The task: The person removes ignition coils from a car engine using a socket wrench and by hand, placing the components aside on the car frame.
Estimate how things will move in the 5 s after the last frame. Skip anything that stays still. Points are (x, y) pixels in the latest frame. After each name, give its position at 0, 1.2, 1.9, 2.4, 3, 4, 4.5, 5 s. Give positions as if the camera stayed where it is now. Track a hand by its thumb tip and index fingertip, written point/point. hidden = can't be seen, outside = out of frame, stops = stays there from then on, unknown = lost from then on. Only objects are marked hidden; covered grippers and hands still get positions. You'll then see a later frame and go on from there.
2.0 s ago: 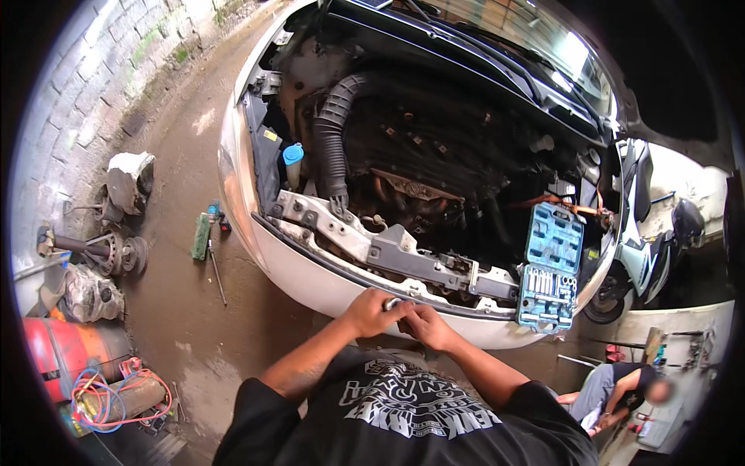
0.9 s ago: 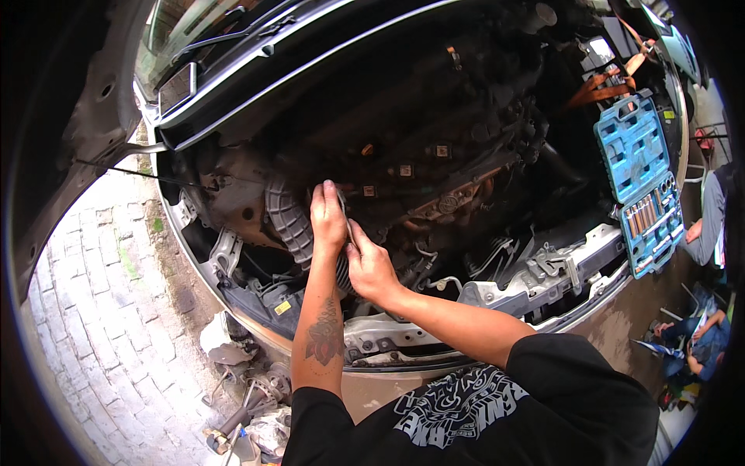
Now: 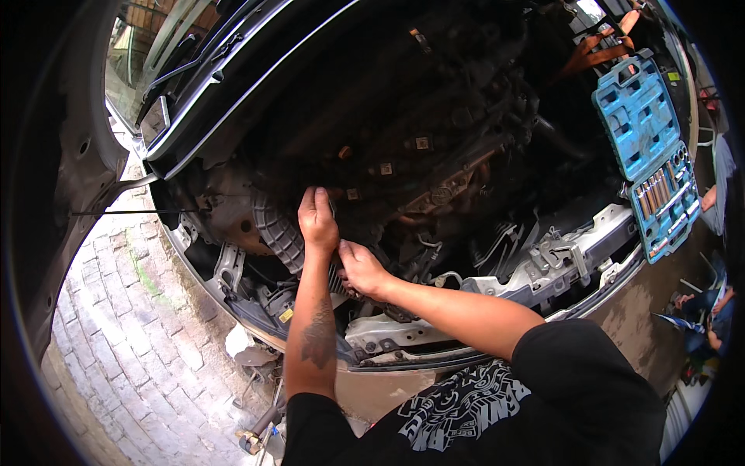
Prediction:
chrome ratchet wrench: (339, 239) (361, 219) (380, 179) (399, 200) (407, 191) (416, 171) (425, 166) (444, 170)
left hand: (317, 189)/(331, 191) (356, 156)/(361, 162) (333, 163)/(352, 165) (391, 131)/(392, 140) (395, 129)/(395, 137) (431, 97)/(431, 117) (443, 102)/(436, 120) (410, 97)/(417, 116)
right hand: (340, 244)/(332, 258) (356, 224)/(348, 232) (402, 179)/(425, 183) (391, 211)/(388, 225) (402, 197)/(407, 224) (399, 196)/(397, 205) (401, 178)/(394, 201) (439, 209)/(456, 197)

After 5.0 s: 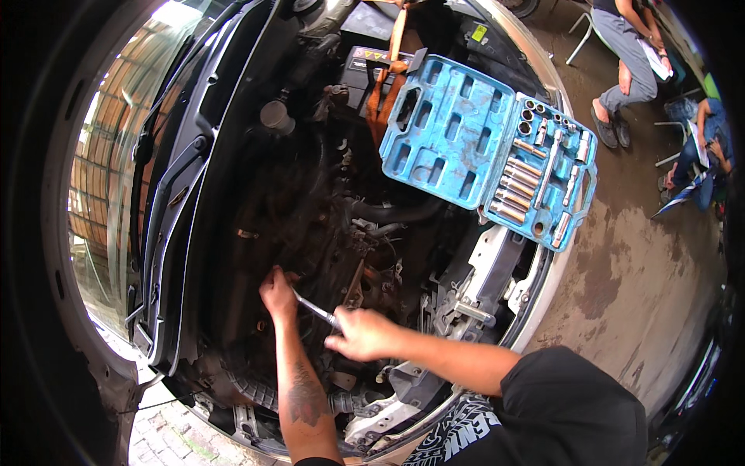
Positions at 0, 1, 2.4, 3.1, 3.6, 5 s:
chrome ratchet wrench: (318, 311) (315, 293) (532, 178) (538, 199) (541, 178) (541, 178)
chrome deep socket: hidden (287, 302) (293, 289) (291, 287) (296, 286) (306, 280)
left hand: (275, 265)/(290, 274) (302, 294)/(289, 280) (303, 282)/(292, 280) (302, 278)/(290, 275) (304, 277)/(297, 275) (317, 274)/(304, 271)
right hand: (328, 340)/(343, 320) (332, 300)/(340, 291) (536, 184)/(521, 182) (544, 191)/(536, 189) (513, 211)/(499, 202) (299, 290)/(305, 276)

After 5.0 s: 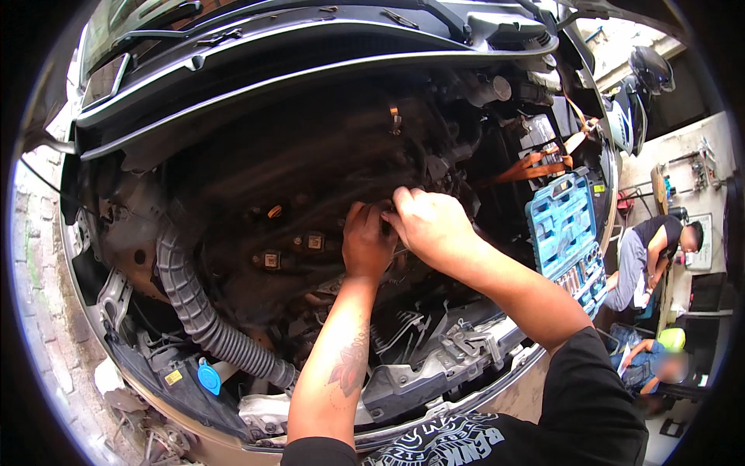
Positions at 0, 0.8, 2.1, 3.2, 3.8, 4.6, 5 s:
chrome deep socket: (387, 217) (391, 205) (393, 205) (419, 199) (457, 268) (473, 320) (471, 311)
small metal bolt: hidden hidden hidden hidden (397, 210) (306, 113) (243, 84)
left hand: (389, 220)/(385, 207) (394, 216)/(385, 194) (395, 213)/(387, 196) (393, 216)/(392, 201) (398, 212)/(390, 197) (296, 118)/(288, 119) (205, 196)/(174, 180)
right hand: (385, 219)/(404, 213) (396, 210)/(406, 201) (391, 218)/(398, 205) (423, 205)/(427, 193) (469, 267)/(469, 261) (480, 320)/(481, 315) (479, 312)/(480, 307)

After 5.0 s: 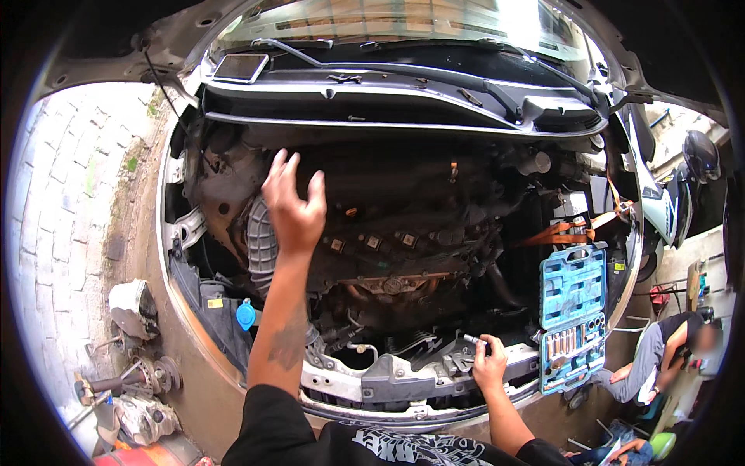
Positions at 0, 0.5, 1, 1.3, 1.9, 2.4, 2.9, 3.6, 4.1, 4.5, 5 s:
chrome deep socket: (475, 340) (446, 233) (406, 230) (407, 227) (410, 221) (410, 225) (413, 230) (408, 236) stops
left hand: (311, 181)/(293, 163) (291, 331)/(268, 318) (292, 329)/(279, 323) (293, 329)/(282, 325) (296, 330)/(286, 326) (296, 329)/(286, 326) (373, 268)/(369, 251) (410, 234)/(406, 223) stops
right hand: (481, 342)/(484, 339) (441, 234)/(448, 229) (403, 230)/(414, 226) (407, 225)/(411, 224) (409, 232)/(413, 226) (415, 231)/(419, 223) (406, 230)/(416, 223) (399, 234)/(405, 227) (409, 230)/(415, 226) (416, 231)/(419, 227) (394, 235)/(408, 227)

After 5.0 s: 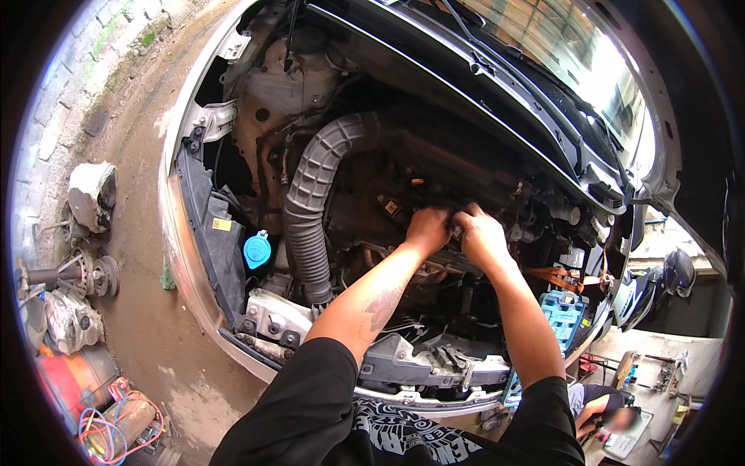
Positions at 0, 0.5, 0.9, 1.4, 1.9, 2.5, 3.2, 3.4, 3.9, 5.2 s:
chrome deep socket: (453, 225) (452, 221) (454, 225) (497, 243) (502, 300) (425, 208) (412, 207) stops
small metal bolt: hidden hidden hidden (464, 210) (451, 85) (455, 84) stops
left hand: (452, 221)/(451, 216) (449, 223)/(448, 218) (448, 224)/(451, 216) (469, 208)/(468, 202) (453, 98)/(445, 83) (330, 325)/(326, 317) (415, 214)/(415, 200) stops
right hand: (450, 222)/(463, 219) (451, 218)/(465, 221) (460, 227)/(463, 220) (508, 251)/(511, 245) (508, 304)/(509, 300) (423, 208)/(433, 207) (418, 210)/(421, 203) (419, 210)/(432, 211) (413, 211)/(422, 205) (421, 218)/(429, 213)

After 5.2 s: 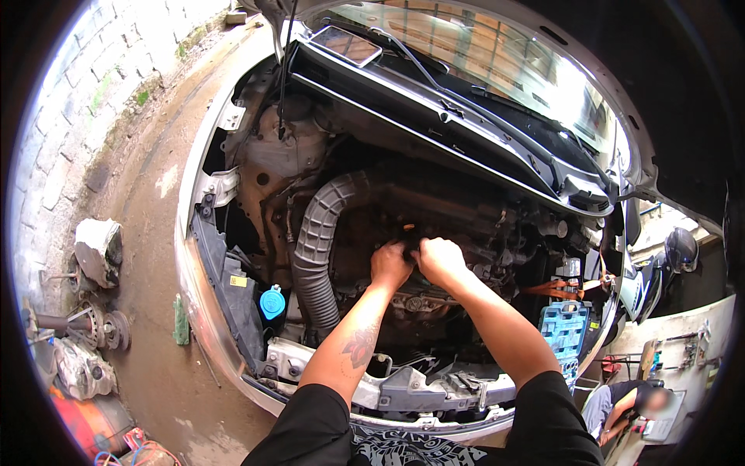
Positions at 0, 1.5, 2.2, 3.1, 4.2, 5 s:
chrome deep socket: (412, 250) (412, 251) (401, 250) (474, 287) (378, 242) hidden
small metal bolt: hidden hidden hidden (419, 231) (436, 137) (436, 137)
left hand: (412, 252)/(408, 247) (411, 254)/(408, 248) (406, 252)/(399, 250) (427, 233)/(420, 231) (350, 316)/(343, 301) (378, 248)/(372, 245)
right hand: (416, 259)/(424, 253) (417, 260)/(424, 252) (416, 260)/(417, 254) (475, 288)/(477, 284) (373, 244)/(382, 243) (369, 254)/(370, 254)

